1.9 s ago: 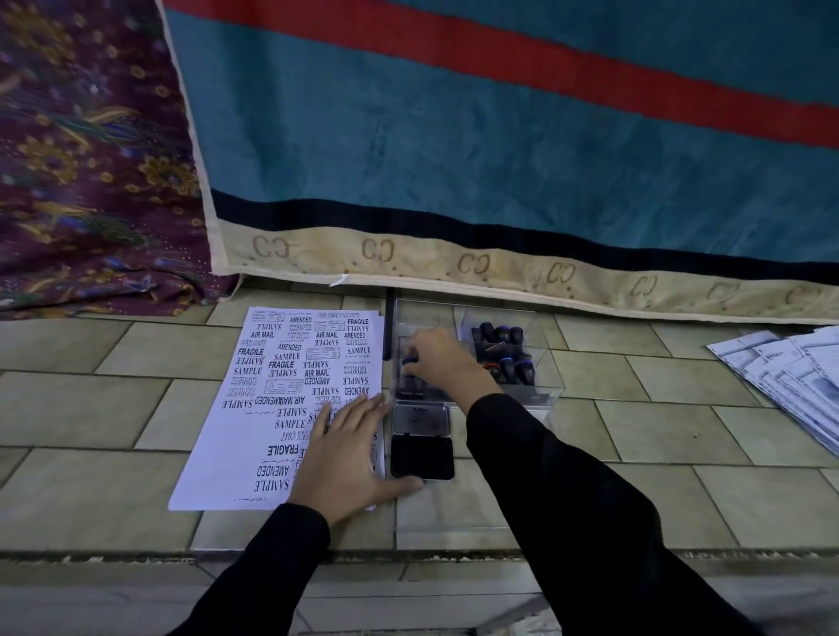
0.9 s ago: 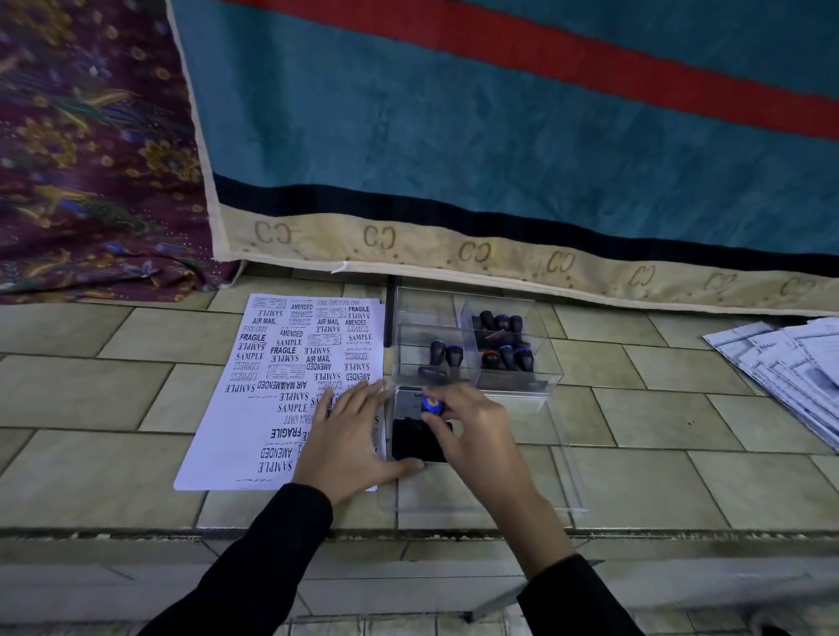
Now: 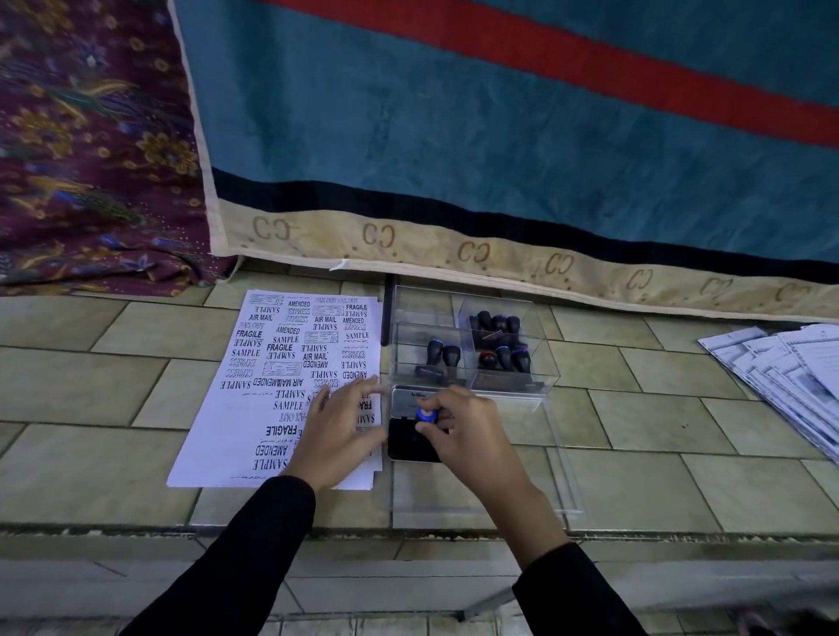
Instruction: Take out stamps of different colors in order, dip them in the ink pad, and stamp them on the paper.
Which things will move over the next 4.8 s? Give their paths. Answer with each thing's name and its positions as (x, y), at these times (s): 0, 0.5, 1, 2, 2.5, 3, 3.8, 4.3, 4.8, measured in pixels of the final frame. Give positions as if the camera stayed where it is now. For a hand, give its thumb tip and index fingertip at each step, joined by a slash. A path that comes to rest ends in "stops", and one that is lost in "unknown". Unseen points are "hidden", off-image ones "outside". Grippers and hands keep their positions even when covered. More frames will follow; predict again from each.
dark blue-topped stamp: (426, 421) (384, 391) (250, 377) (248, 387) (251, 385) (443, 285) (421, 324) stops
left hand: (383, 429)/(392, 387) (196, 381)/(203, 350) (197, 390)/(214, 368) (195, 391)/(214, 368) (199, 383)/(216, 367) (337, 382)/(329, 354) (436, 461)/(393, 373) stops
right hand: (418, 421)/(419, 406) (384, 388)/(383, 366) (253, 375)/(252, 360) (257, 384)/(254, 374) (258, 384)/(252, 372) (447, 284)/(450, 270) (441, 306)/(436, 313) (439, 343)/(433, 333) (418, 342)/(422, 337)

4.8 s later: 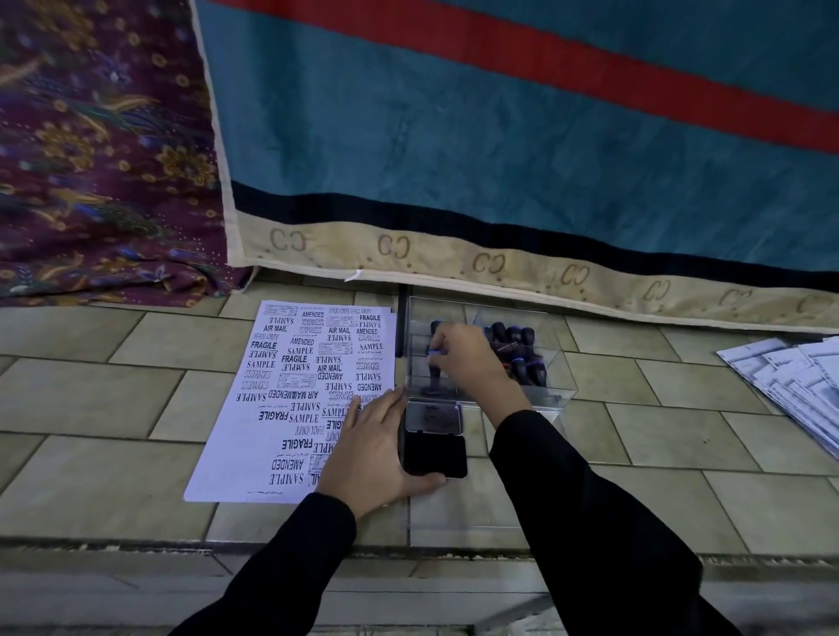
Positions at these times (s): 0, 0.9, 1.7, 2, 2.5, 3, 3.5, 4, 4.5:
light blue-topped stamp: (435, 367) (443, 434) (407, 417) (283, 405) (269, 411) (268, 414) (425, 288) (453, 328) (454, 333)
left hand: (450, 475)/(410, 385) (451, 478)/(408, 389) (227, 378)/(242, 362) (218, 401)/(230, 383) stops
right hand: (434, 354)/(437, 349) (434, 435)/(438, 425) (403, 414)/(411, 400) (284, 393)/(288, 388) (267, 406)/(275, 393) (271, 408)/(276, 402) (425, 285)/(431, 271) (459, 311)/(458, 309) (466, 317)/(458, 309)

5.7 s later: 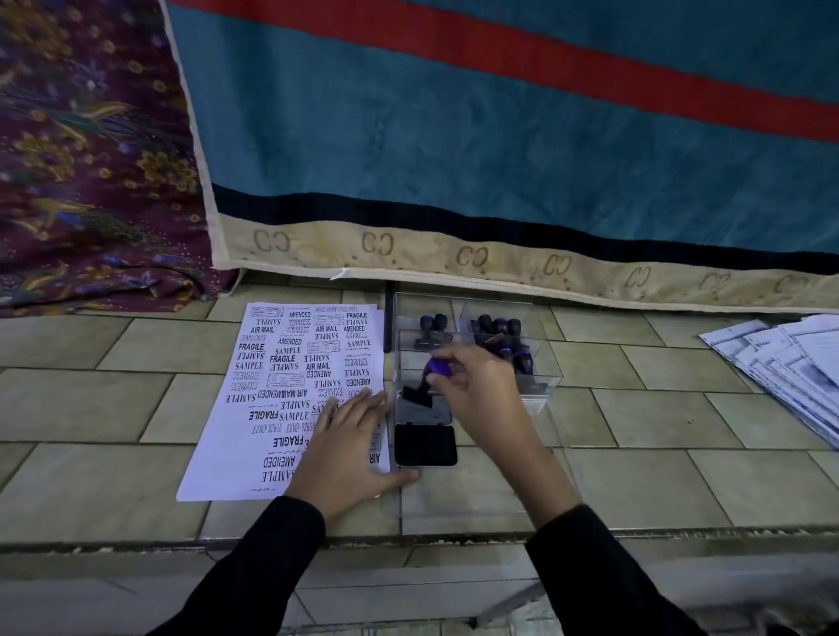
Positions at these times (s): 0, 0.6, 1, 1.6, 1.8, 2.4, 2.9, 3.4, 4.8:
purple-topped stamp: (430, 376) (427, 423) (428, 426) (313, 405) (268, 411) (243, 427) (243, 429) (416, 271) (408, 323)
left hand: (420, 471)/(390, 390) (419, 465)/(391, 398) (373, 409)/(386, 390) (216, 404)/(222, 385) stops
right hand: (430, 374)/(432, 353) (416, 424)/(420, 404) (419, 430)/(423, 407) (303, 406)/(305, 375) (262, 412)/(264, 387) (244, 426)/(246, 408) (247, 430)/(249, 413) (417, 265)/(420, 256) (528, 336)/(520, 333)

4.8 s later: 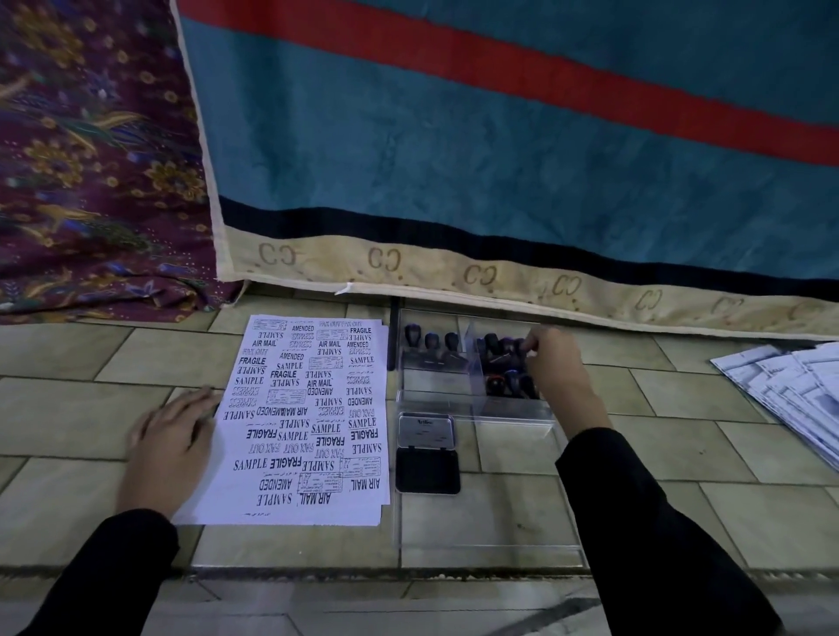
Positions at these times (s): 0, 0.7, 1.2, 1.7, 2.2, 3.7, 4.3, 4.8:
blue-topped stamp: (513, 382) (514, 374) (515, 369) (474, 385) (434, 452) (264, 441) (234, 461) (221, 473)
left hand: (209, 422)/(221, 402) (206, 423)/(221, 403) (204, 425)/(220, 403) (234, 395)/(219, 373) (436, 499)/(400, 410) (213, 423)/(220, 399) (210, 421)/(219, 395) (210, 429)/(219, 396)
right hand: (535, 359)/(527, 355) (510, 375)/(508, 359) (517, 378)/(523, 363) (466, 390)/(472, 362) (426, 456)/(420, 427) (267, 434)/(269, 421) (237, 453)/(237, 447) (249, 464)/(235, 466)

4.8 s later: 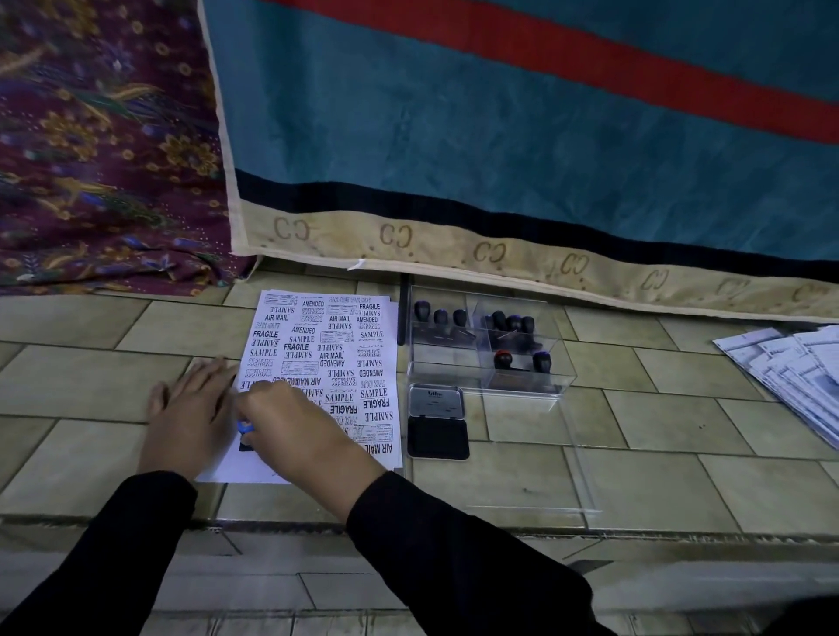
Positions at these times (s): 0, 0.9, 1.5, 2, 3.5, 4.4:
blue-topped stamp: (245, 433) (344, 322) (429, 346) (417, 360) stops
purple-topped stamp: (541, 363) (541, 363) (541, 363) hidden (448, 407) (441, 429)
right hand: (269, 427)/(257, 428) (341, 325)/(352, 301) (426, 341)/(431, 336) (514, 319)/(503, 324) (439, 410)/(440, 390) (431, 432)/(435, 415)

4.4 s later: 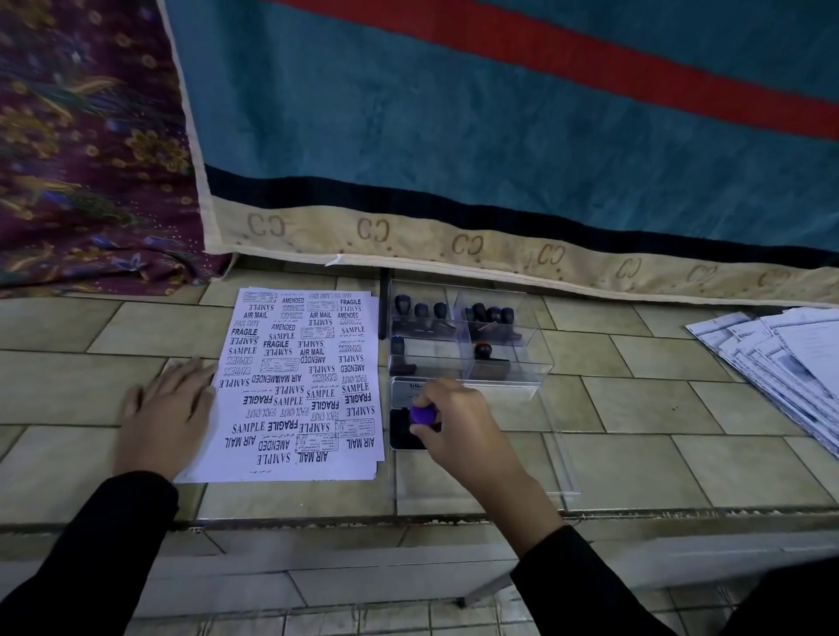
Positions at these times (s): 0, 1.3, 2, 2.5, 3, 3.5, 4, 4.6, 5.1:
purple-topped stamp: (422, 420) (225, 436) (222, 442) (444, 305) (436, 345) (436, 352) stops
red-topped stamp: (482, 354) (482, 354) (482, 354) (482, 354) (482, 354) (482, 354) (491, 337) (424, 401) (423, 408)
left hand: (207, 391)/(214, 368) (200, 389)/(217, 367) (201, 392)/(215, 367) (202, 386)/(215, 364) (202, 379)/(216, 365) (361, 406)/(353, 362) (423, 447)/(392, 376) stops
right hand: (412, 424)/(416, 406) (233, 432)/(237, 417) (245, 440)/(235, 430) (444, 301)/(449, 290) (437, 341)/(437, 333) (489, 337)/(488, 336) (488, 334)/(488, 326) (411, 405)/(415, 383) (409, 409)/(415, 390)

